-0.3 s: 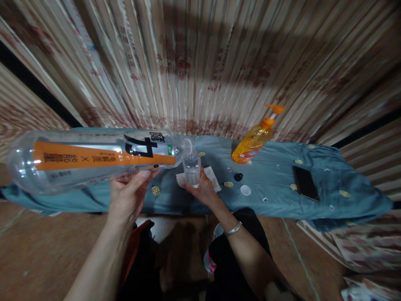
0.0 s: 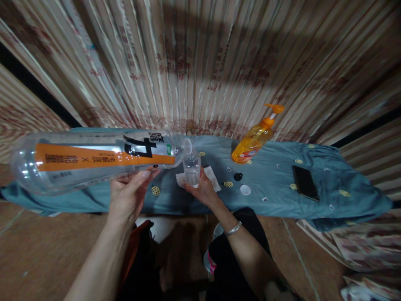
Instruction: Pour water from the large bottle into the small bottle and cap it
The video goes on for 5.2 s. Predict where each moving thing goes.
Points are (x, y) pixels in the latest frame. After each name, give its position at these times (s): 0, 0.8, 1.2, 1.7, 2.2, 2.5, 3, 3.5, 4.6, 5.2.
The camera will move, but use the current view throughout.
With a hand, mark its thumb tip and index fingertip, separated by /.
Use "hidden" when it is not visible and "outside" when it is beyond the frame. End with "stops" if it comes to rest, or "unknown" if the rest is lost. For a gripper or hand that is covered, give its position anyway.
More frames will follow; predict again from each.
left hand: (157, 169)/(141, 167) (157, 170)/(137, 154) (156, 170)/(137, 157) (157, 170)/(137, 156) (156, 168)/(142, 162) (152, 167)/(138, 174) (151, 169)/(136, 169) (147, 170)/(133, 158) (149, 167)/(134, 159) (145, 165)/(134, 164)
right hand: (183, 185)/(192, 163) (184, 184)/(191, 163) (183, 184)/(192, 163) (182, 186)/(193, 163) (182, 185)/(191, 162) (182, 185)/(191, 162) (182, 185)/(191, 163) (179, 185)/(196, 156) (181, 184)/(189, 161) (181, 184)/(189, 162)

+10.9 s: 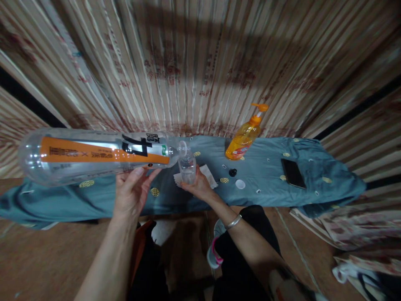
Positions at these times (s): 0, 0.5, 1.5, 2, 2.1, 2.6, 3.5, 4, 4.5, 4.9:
left hand: (145, 165)/(139, 168) (145, 166)/(139, 168) (145, 165)/(139, 168) (145, 165)/(140, 169) (145, 165)/(139, 169) (145, 165)/(138, 167) (145, 165)/(138, 168) (147, 166)/(140, 171) (136, 163)/(133, 163) (135, 165)/(131, 167)

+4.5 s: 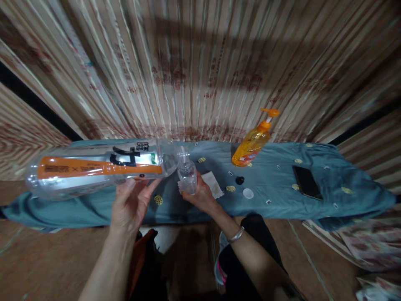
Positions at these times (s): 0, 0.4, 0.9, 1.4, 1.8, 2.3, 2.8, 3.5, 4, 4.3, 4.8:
left hand: (138, 175)/(135, 174) (137, 176)/(133, 178) (142, 178)/(131, 180) (140, 180)/(133, 182) (141, 179)/(134, 180) (143, 179)/(132, 176) (144, 179)/(132, 178) (144, 165)/(136, 155) (151, 180)/(131, 180) (148, 180)/(131, 179) (148, 180)/(131, 177)

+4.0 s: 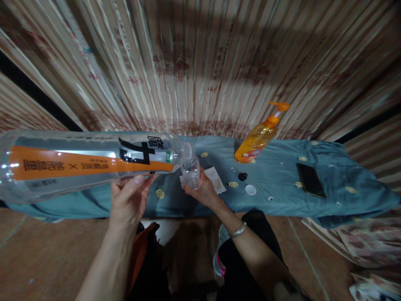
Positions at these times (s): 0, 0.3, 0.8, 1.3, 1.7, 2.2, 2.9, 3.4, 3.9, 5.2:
left hand: (155, 174)/(133, 173) (151, 173)/(133, 172) (151, 173)/(133, 169) (150, 173)/(135, 172) (148, 173)/(139, 172) (150, 172)/(137, 173) (155, 174)/(144, 176) (163, 173)/(148, 172) (161, 172)/(151, 171) (158, 171)/(145, 178)

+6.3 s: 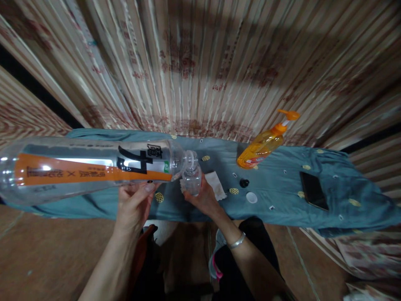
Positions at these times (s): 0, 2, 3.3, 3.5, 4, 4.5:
large clear plastic bottle with orange label: (95, 168) (92, 169) (88, 171) stops
left hand: (156, 180)/(141, 187) (159, 181)/(143, 188) (162, 183)/(147, 186) (163, 183)/(145, 194) (163, 182)/(144, 195) (164, 181)/(151, 193)

